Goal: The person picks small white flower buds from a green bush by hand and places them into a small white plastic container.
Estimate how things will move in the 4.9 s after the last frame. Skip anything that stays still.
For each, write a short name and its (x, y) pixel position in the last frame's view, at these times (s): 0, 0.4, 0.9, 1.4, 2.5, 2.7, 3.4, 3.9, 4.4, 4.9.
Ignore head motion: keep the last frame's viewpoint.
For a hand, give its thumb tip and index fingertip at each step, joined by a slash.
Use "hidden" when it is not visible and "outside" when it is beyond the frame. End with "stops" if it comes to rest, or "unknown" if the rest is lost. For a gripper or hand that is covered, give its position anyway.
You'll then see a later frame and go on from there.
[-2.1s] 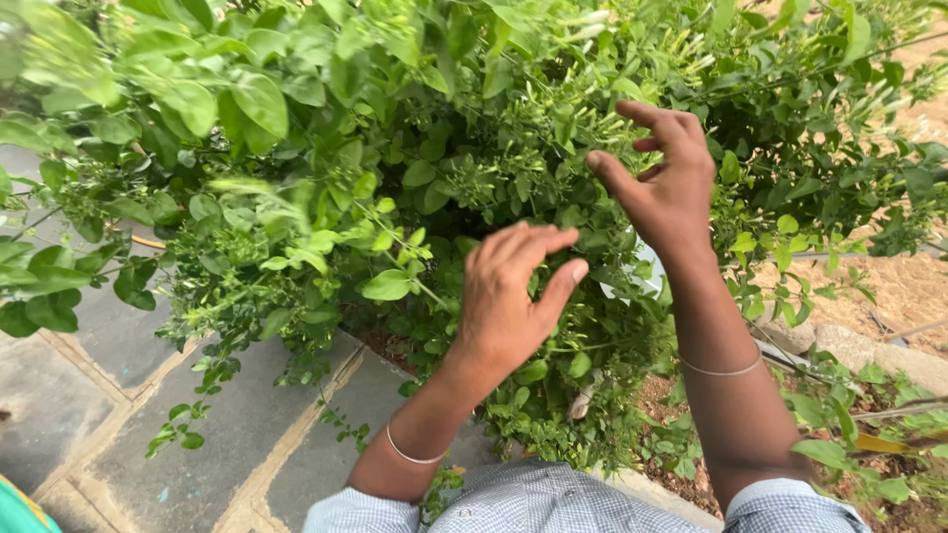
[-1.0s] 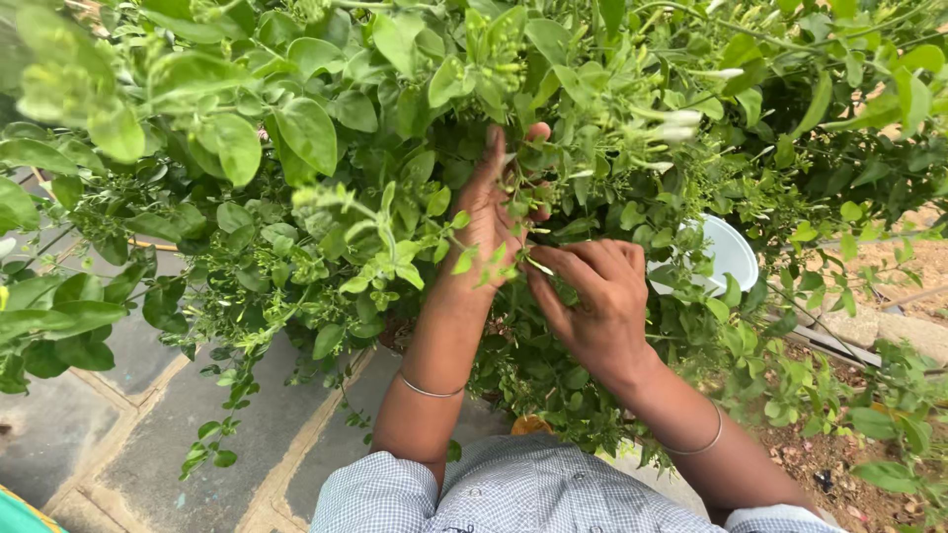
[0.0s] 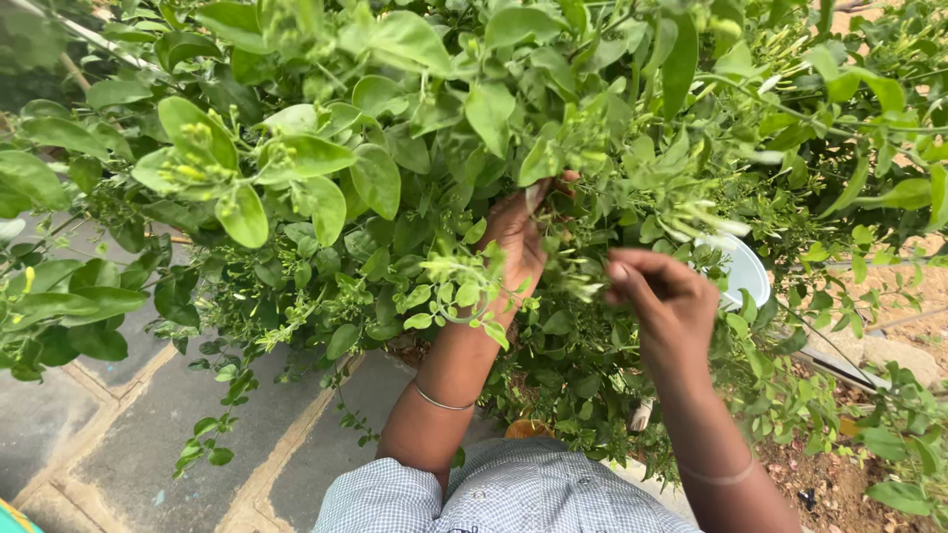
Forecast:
bunch of small white flower buds: hidden hidden (626, 326) hidden hidden (701, 282) hidden hidden hidden (624, 312)
left hand: (534, 191)/(554, 183) (547, 203)/(562, 189) (546, 213)/(542, 198) (547, 214)/(552, 203) (493, 227)/(502, 216) (515, 233)/(518, 210) (519, 228)/(529, 205) (517, 229)/(525, 207) (518, 236)/(509, 221) (522, 202)/(536, 185)
right hand: (617, 270)/(618, 257) (602, 338)/(611, 311) (612, 329)/(618, 320) (585, 238)/(588, 220) (666, 250)/(657, 248) (722, 270)/(710, 275) (644, 271)/(630, 297) (642, 274)/(604, 290) (628, 258)/(600, 272) (642, 291)/(618, 297)

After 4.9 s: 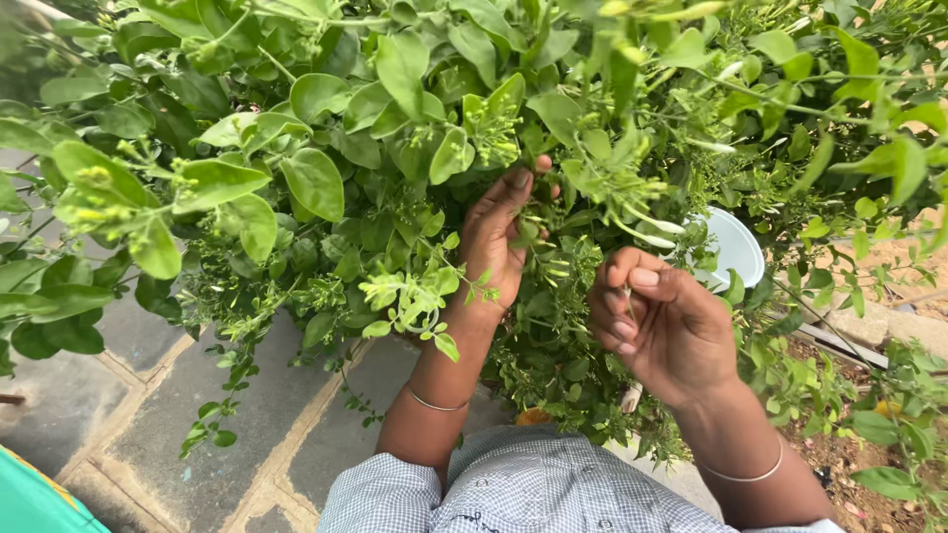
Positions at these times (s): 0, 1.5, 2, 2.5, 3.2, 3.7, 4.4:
bunch of small white flower buds: (628, 296) hidden hidden hidden (540, 336) hidden hidden
left hand: (524, 179)/(539, 161) (477, 195)/(480, 160) (492, 222)/(498, 181) (479, 228)/(503, 200) (497, 217)/(516, 185) (498, 232)/(515, 193) (435, 235)/(422, 200)
right hand: (648, 275)/(622, 280) (608, 226)/(566, 236) (614, 272)/(588, 284) (601, 236)/(610, 224) (533, 301)/(509, 305) (558, 352)/(544, 376) (725, 322)/(715, 357)

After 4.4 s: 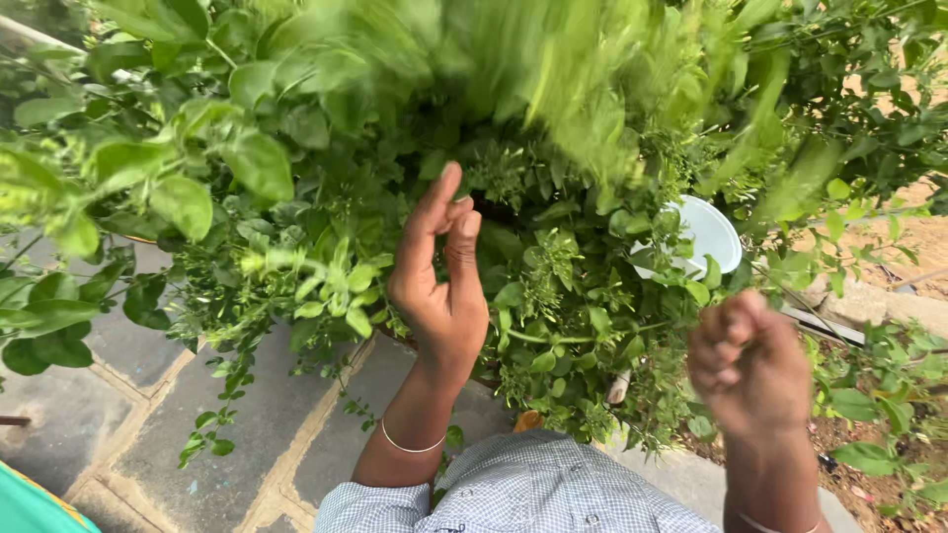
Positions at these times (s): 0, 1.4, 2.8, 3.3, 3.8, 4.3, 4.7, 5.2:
left hand: (462, 231)/(447, 196) (610, 84)/(556, 12) (560, 133)/(558, 99) (549, 150)/(556, 104) (549, 149)/(551, 107) (552, 150)/(575, 108) stops
right hand: (754, 301)/(746, 338) (739, 178)/(719, 178) (630, 137)/(637, 103) (577, 154)/(602, 108) (618, 157)/(626, 141) (616, 154)/(620, 132) (619, 144)/(621, 139) (598, 140)/(607, 123)

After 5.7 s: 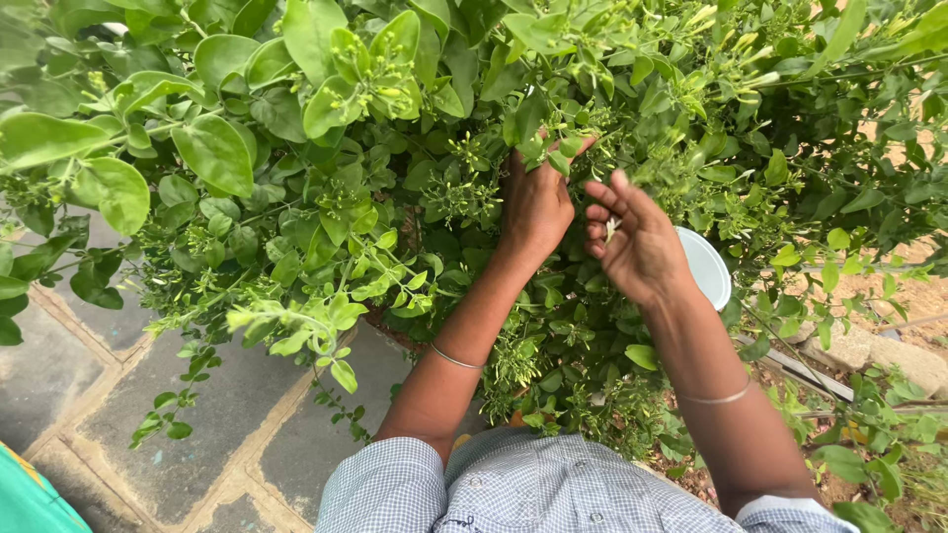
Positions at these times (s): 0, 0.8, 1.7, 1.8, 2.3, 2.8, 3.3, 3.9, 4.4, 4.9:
bunch of small white flower buds: (610, 228) (629, 238) (633, 238) (635, 240) hidden hidden hidden (636, 297) (628, 298) (629, 292)
left hand: (561, 174)/(589, 134) (561, 171)/(556, 128) (534, 159)/(507, 117) (539, 161)/(516, 120) (635, 145)/(621, 80) (650, 105)/(645, 88) (568, 190)/(572, 156) (573, 212)/(603, 193) (579, 216)/(615, 200) (581, 214)/(617, 203)
right hand: (618, 180)/(590, 188) (643, 205)/(622, 207) (642, 207)/(624, 209) (643, 210)/(625, 211) (754, 259)/(732, 261) (768, 293)/(749, 294) (729, 321)/(710, 323) (640, 260)/(614, 267) (620, 270)/(604, 276) (642, 251)/(607, 265)

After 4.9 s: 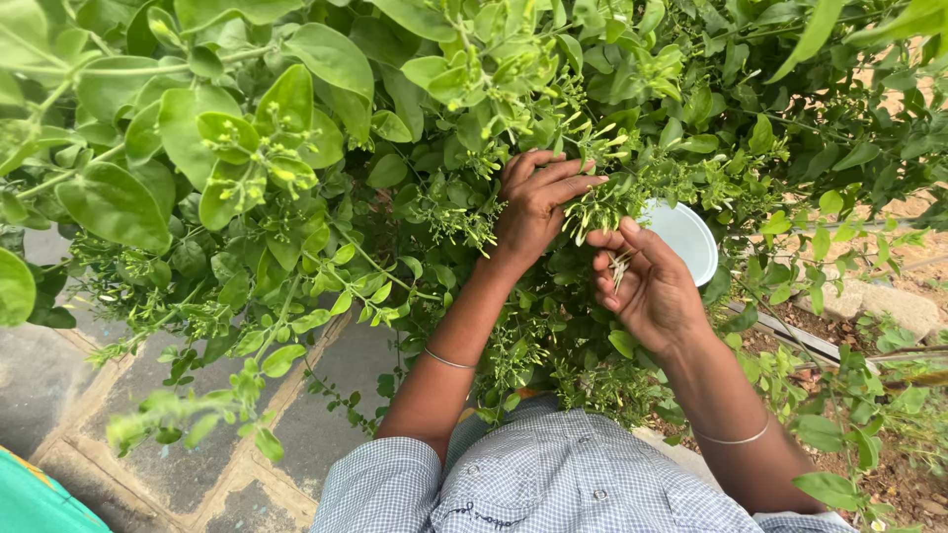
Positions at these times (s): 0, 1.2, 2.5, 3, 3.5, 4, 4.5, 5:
left hand: (564, 187)/(601, 173) (562, 190)/(584, 170) (642, 192)/(653, 145) (624, 214)/(634, 201) (602, 217)/(609, 205) (598, 221)/(606, 208) (609, 230)/(613, 217) (620, 222)/(611, 212)
right hand: (630, 224)/(594, 241) (785, 218)/(763, 241) (681, 193)/(678, 181) (652, 229)/(659, 214) (711, 195)/(709, 174) (677, 165)/(668, 150) (699, 211)/(698, 194) (646, 15)/(623, 1)

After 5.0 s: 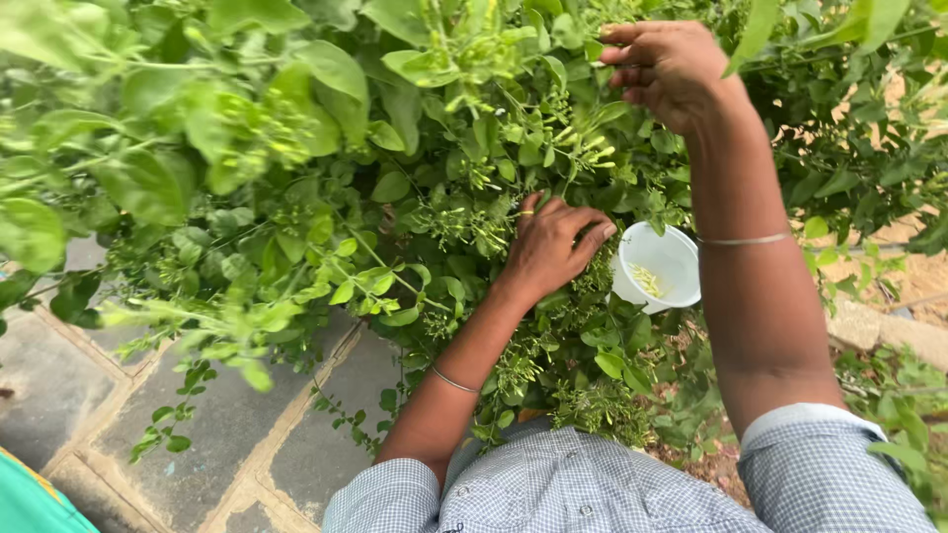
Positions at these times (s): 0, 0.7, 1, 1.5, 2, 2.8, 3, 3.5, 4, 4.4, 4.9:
left hand: (609, 232)/(602, 224) (612, 224)/(606, 216) (612, 225)/(607, 216) (560, 189)/(545, 170) (549, 196)/(550, 163) (541, 200)/(542, 184) (546, 205)/(549, 185) (546, 204)/(553, 188) (551, 206)/(559, 189) (544, 213)/(549, 195) (541, 216)/(539, 197)
right hand: (631, 46)/(611, 35) (574, 99)/(562, 80) (551, 63)/(557, 51) (576, 130)/(576, 134) (559, 175)/(550, 159) (588, 219)/(599, 189) (582, 221)/(585, 201) (602, 242)/(585, 230) (580, 231)/(573, 238) (719, 262)/(699, 267) (683, 227)/(677, 222)

